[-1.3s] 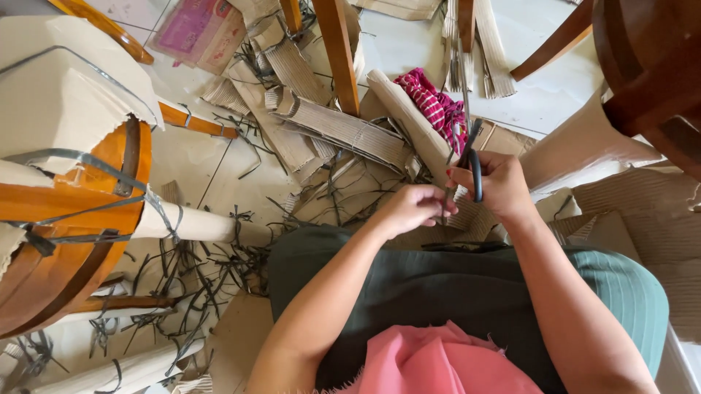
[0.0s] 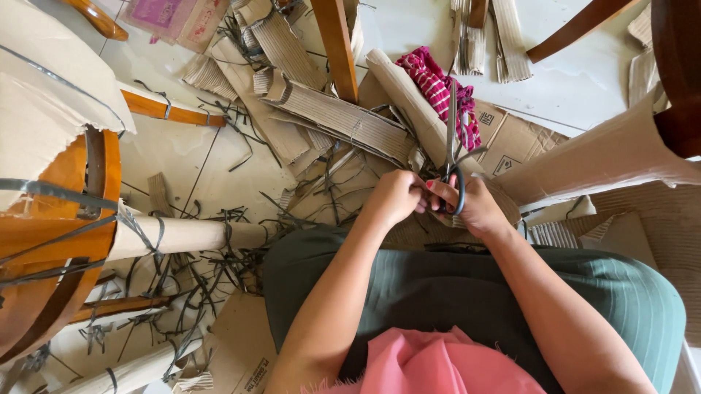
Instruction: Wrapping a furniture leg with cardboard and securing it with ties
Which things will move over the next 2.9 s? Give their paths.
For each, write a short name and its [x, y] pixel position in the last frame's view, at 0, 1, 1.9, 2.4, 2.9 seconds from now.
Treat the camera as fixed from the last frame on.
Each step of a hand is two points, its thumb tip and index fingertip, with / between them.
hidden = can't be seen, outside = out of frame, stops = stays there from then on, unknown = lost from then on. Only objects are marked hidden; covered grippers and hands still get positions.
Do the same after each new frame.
black-handled scissors: [452, 159] [414, 168] stops
dark tie strip: [425, 195] [530, 224] [610, 176] hidden hidden
cardboard leg wrap: [586, 162] [586, 162] [584, 156] [588, 153] [603, 158]
left hand: [420, 191]/[430, 193] [527, 208]/[537, 202] [591, 180]/[556, 140] [607, 188]/[593, 136] [570, 172]/[578, 143]
right hand: [425, 183]/[433, 200] [545, 239]/[540, 265] [615, 191]/[613, 190] [545, 164]/[587, 171] [575, 159]/[600, 180]

